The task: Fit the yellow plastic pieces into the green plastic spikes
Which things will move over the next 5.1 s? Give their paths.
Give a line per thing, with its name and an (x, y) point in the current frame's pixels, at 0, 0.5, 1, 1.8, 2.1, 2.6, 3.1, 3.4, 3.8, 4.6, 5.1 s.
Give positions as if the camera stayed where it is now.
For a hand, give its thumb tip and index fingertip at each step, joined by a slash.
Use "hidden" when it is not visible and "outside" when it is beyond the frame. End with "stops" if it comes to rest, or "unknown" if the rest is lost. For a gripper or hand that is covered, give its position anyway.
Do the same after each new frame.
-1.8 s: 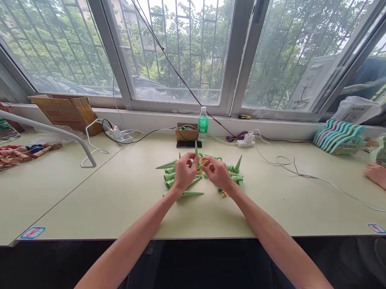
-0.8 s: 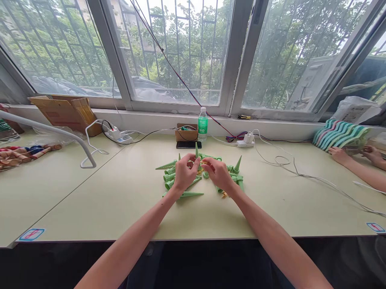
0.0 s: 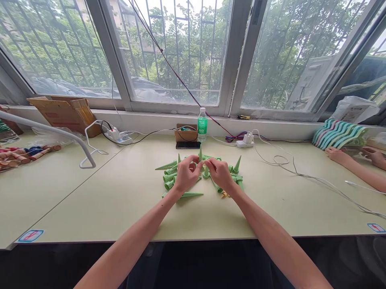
green plastic spike: (201, 155) (203, 157) (202, 156) (203, 161) (203, 162) (208, 167) (204, 163) stops
left hand: (204, 162)/(201, 163) (205, 164)/(204, 163) (205, 162)/(203, 161) (196, 157)/(202, 159) (198, 155)/(199, 159) (205, 162)/(203, 160) (208, 166)/(202, 159) (208, 166)/(204, 161) (208, 167)/(205, 159) (200, 156)/(203, 181) (200, 157)/(205, 180)

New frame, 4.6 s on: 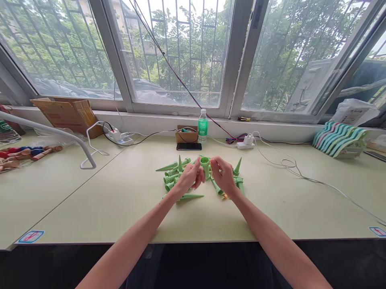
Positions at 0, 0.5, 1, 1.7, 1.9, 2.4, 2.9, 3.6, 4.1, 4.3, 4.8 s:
left hand: (201, 158)/(203, 183) (201, 158)/(206, 182) (202, 159)/(207, 179) (206, 163)/(203, 176) (209, 165)/(202, 172) (209, 169)/(208, 166) (208, 169)/(210, 164) (205, 168)/(209, 164) (205, 166)/(208, 163) (206, 166)/(205, 162) (202, 160)/(204, 163)

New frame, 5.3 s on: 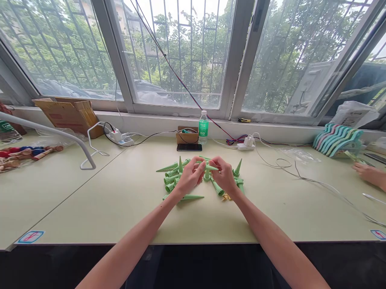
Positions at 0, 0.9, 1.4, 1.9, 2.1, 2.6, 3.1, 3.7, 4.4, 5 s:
green plastic spike: (209, 168) (204, 166) (204, 167) (204, 167) (203, 165) (205, 169) (204, 162) (204, 161) (206, 165) (206, 164)
left hand: (206, 163)/(206, 164) (208, 171)/(208, 164) (206, 171)/(209, 163) (208, 172)/(210, 164) (206, 167)/(205, 161) (205, 160)/(203, 160) (208, 167)/(203, 158) (210, 171)/(205, 158) (207, 171)/(210, 163) (198, 156)/(201, 162)

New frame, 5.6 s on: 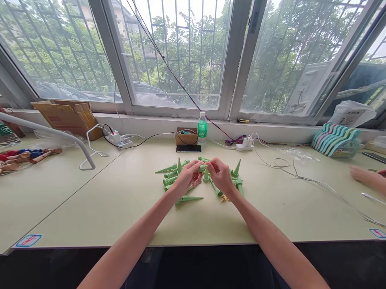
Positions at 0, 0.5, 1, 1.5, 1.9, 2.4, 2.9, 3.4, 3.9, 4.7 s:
left hand: (204, 162)/(203, 168) (203, 162)/(203, 167) (205, 163)/(203, 163) (205, 167)/(203, 162) (205, 170)/(206, 164) (201, 164)/(202, 160) (201, 160)/(201, 183) (201, 160)/(205, 177) (203, 163)/(200, 178) (208, 170)/(200, 178)
right hand: (207, 164)/(208, 169) (208, 163)/(211, 172) (209, 163)/(212, 172) (208, 162)/(214, 172) (209, 162)/(216, 173) (208, 162)/(214, 172) (211, 162)/(211, 169) (209, 163)/(209, 168) (209, 163)/(208, 167) (208, 162)/(212, 172)

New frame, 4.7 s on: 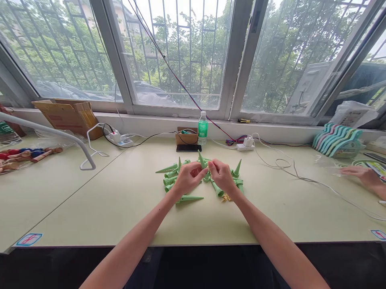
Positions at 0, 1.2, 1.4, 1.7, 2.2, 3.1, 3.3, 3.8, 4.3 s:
green plastic spike: (203, 162) (205, 166) (205, 168) (206, 169) (206, 172) (205, 166) stops
left hand: (209, 170)/(200, 178) (208, 168)/(207, 161) (206, 167)/(203, 161) (202, 158)/(202, 172) (206, 164)/(203, 175) (210, 170)/(209, 169) (209, 170)/(209, 168) (207, 171)/(204, 160) (205, 162)/(204, 173)

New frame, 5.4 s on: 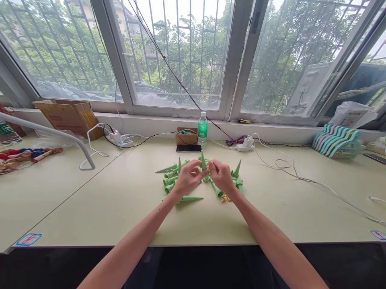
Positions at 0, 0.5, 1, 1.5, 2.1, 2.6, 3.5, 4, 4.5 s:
green plastic spike: (204, 163) (205, 167) (205, 167) (205, 169) (205, 175) (204, 174) (204, 165) (203, 169) (203, 161)
left hand: (210, 171)/(207, 169) (207, 171)/(209, 169) (206, 169)/(207, 165) (204, 162)/(203, 161) (207, 166)/(205, 162) (208, 167)/(206, 162) (206, 167)/(201, 160) (207, 163)/(203, 172) (207, 166)/(203, 172)

